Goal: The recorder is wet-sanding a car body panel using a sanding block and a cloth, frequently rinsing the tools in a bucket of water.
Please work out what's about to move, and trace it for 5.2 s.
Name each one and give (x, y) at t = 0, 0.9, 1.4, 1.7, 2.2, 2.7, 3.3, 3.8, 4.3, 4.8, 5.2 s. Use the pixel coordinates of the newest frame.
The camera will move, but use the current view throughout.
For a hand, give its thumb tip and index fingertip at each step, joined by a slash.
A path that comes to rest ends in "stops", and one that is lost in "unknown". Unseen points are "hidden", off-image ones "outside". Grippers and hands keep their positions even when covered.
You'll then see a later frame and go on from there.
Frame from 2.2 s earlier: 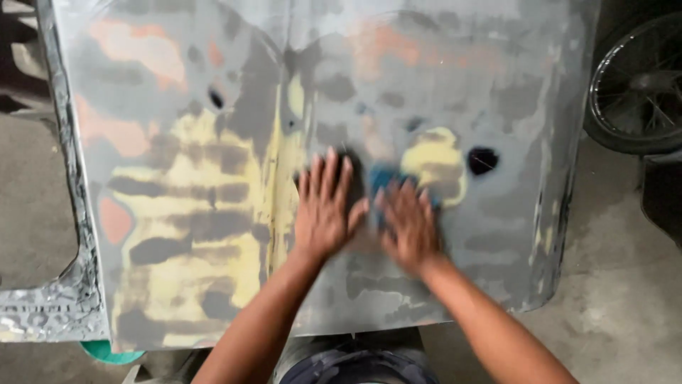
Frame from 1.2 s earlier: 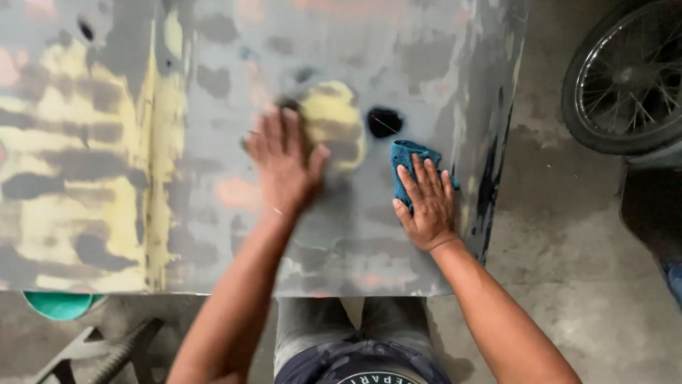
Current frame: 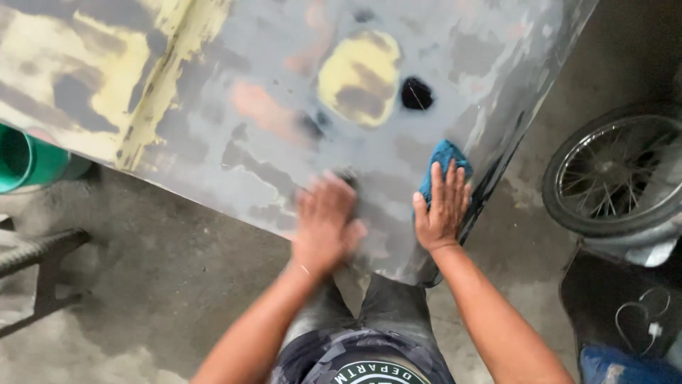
dark sanding block: (339, 188) (301, 188) (386, 231) (367, 227) (332, 220) (335, 207) (386, 157) (428, 115) (411, 160) (397, 197) (358, 243)
blue cloth: (444, 174) (424, 157) (289, 233) (303, 224) (338, 127) outside outside outside outside outside (404, 167)
left hand: (362, 226)/(345, 185) (350, 207)/(314, 187) (395, 266)/(387, 238) (387, 263)/(379, 232) (364, 234)/(336, 208) (375, 211)/(339, 194) (437, 155)/(408, 129) (472, 119)/(443, 90) (449, 167)/(427, 145) (436, 199)/(396, 190) (388, 232)/(354, 238)
right hand: (417, 196)/(437, 166) (411, 188)/(407, 154) (300, 265)/(280, 249) (314, 235)/(288, 225) (345, 163)/(326, 127) (449, 34)/outside outside outside (501, 6)/outside (499, 4)/outside (419, 213)/(391, 190)

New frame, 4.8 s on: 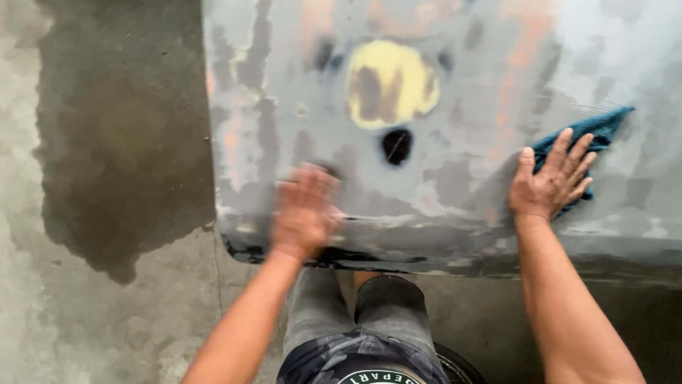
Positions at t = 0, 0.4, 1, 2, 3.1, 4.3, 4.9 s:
dark sanding block: (318, 179) (250, 174) (273, 167) (450, 168) (456, 165) outside (483, 45)
blue cloth: (575, 149) (348, 167) (482, 160) (601, 171) (552, 43) (644, 77) (665, 49)
left hand: (338, 213)/(323, 174) (280, 193)/(253, 167) (306, 189)/(272, 161) (472, 202)/(463, 164) (479, 204)/(461, 162) (552, 40)/outside (511, 96)/(490, 48)
right hand: (525, 151)/(569, 129) (317, 207)/(320, 170) (438, 170)/(463, 144) (560, 175)/(590, 151) (500, 77)/(525, 32) (602, 100)/(628, 69) (612, 75)/(651, 32)

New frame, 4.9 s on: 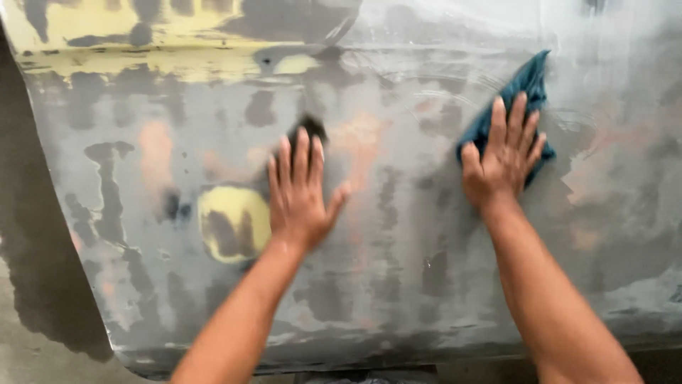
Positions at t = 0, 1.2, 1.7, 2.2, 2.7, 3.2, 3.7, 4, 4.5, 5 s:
dark sanding block: (305, 139) (348, 71) (391, 87) (339, 187) (327, 298) (343, 211) (366, 301) (214, 330) (221, 341) (160, 351)
blue cloth: (511, 119) (519, 164) (516, 168) (510, 150) (426, 200) (464, 290) (524, 308) (494, 298) (460, 303) (280, 360)
left hand: (347, 186)/(315, 139) (401, 147)/(387, 93) (437, 144)/(410, 91) (365, 243)/(342, 186) (333, 348)/(337, 304) (380, 258)/(351, 210) (398, 349)/(373, 299) (264, 346)/(228, 319) (253, 363)/(232, 336) (202, 364)/(164, 343)
right hand: (467, 146)/(497, 102) (482, 187)/(508, 157) (485, 191)/(503, 155) (468, 163)/(497, 127) (417, 231)/(414, 195) (445, 317)/(454, 283) (480, 315)/(513, 290) (455, 301)/(484, 274) (424, 306)/(454, 282) (289, 381)/(266, 371)

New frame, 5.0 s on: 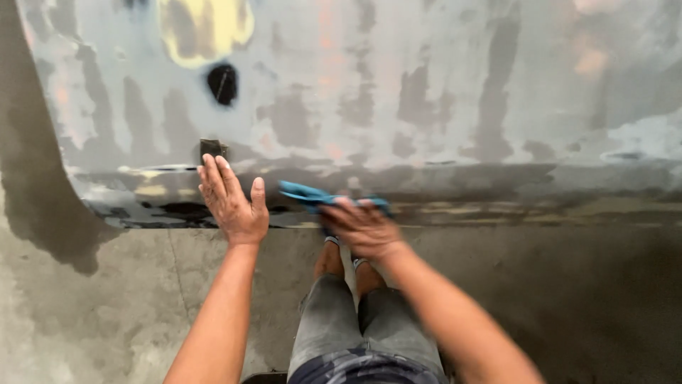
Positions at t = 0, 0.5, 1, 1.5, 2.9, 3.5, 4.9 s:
dark sanding block: (215, 160) (347, 201) (153, 162) (245, 177) (268, 206) (232, 189) (222, 49)
blue cloth: (332, 205) (486, 206) (228, 204) (414, 164) (413, 134) (401, 114) (425, 84)
left hand: (260, 180)/(218, 158) (365, 242)/(351, 204) (182, 187)/(161, 159) (291, 218)/(260, 176) (279, 238)/(263, 191) (250, 237)/(235, 185) (264, 111)/(240, 60)
right hand: (341, 228)/(318, 213) (442, 227)/(476, 203) (227, 232)/(199, 213) (382, 180)/(408, 150) (373, 151)/(402, 109) (371, 153)/(390, 116) (386, 107)/(424, 69)

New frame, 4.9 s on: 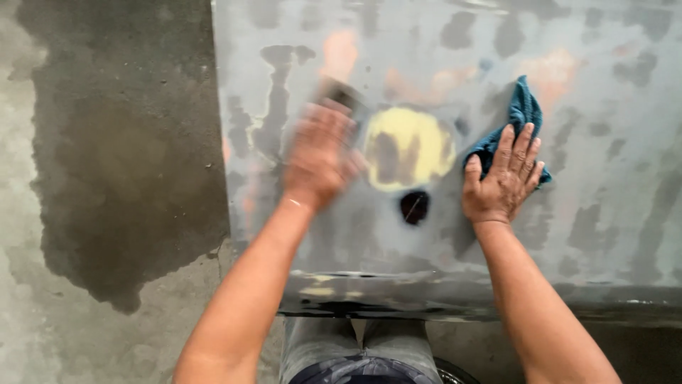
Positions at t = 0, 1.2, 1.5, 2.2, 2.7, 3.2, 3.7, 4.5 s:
dark sanding block: (335, 105) (379, 132) (427, 140) (590, 159) (663, 169) (489, 171) (466, 200) (500, 87)
blue cloth: (514, 141) (496, 172) (406, 241) (380, 132) (509, 62) (390, 82) (391, 78) (387, 77)
left hand: (362, 159)/(345, 112) (413, 181)/(385, 132) (413, 219)/(403, 178) (398, 127)/(365, 95) (544, 112)/(535, 60) (419, 101)/(405, 71) (425, 99)/(409, 63) (420, 102)/(405, 64)
right hand: (472, 158)/(511, 127) (454, 193)/(481, 166) (400, 259)/(394, 238) (572, 161)/(593, 163) (626, 178)/(644, 172) (495, 182)/(487, 166) (475, 194)/(454, 184) (485, 119)/(479, 104)

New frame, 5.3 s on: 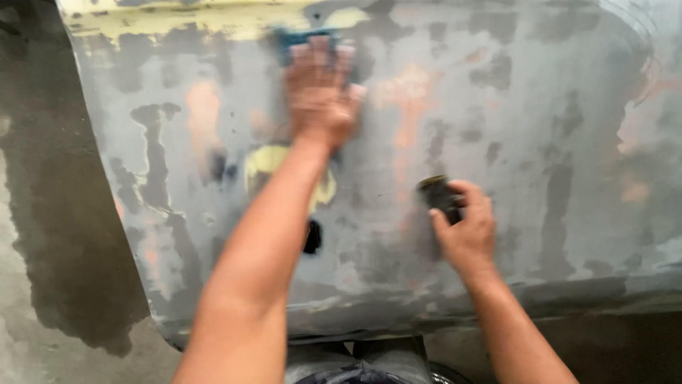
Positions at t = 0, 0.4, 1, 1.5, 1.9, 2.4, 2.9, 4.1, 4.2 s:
dark sanding block: (441, 201) (480, 216) (515, 234) (457, 155) (394, 188) (465, 150) (513, 207) (187, 262) (191, 280)
blue cloth: (311, 58) (335, 205) (414, 269) (277, 199) (224, 182) (229, 182) (322, 124) (190, 242) (177, 263)
left hand: (359, 89)/(344, 45) (347, 243)/(356, 212) (404, 316)/(425, 296) (296, 223)/(284, 190) (266, 194)/(242, 167) (268, 196)/(245, 170) (370, 159)/(356, 121) (210, 295)/(214, 259) (191, 315)/(197, 281)
right hand: (434, 214)/(445, 185) (466, 219)/(490, 197) (511, 229)/(530, 209) (455, 158)/(468, 137) (412, 198)/(401, 182) (443, 167)/(438, 159) (505, 208)/(521, 199) (227, 269)/(221, 253) (234, 281)/(225, 269)

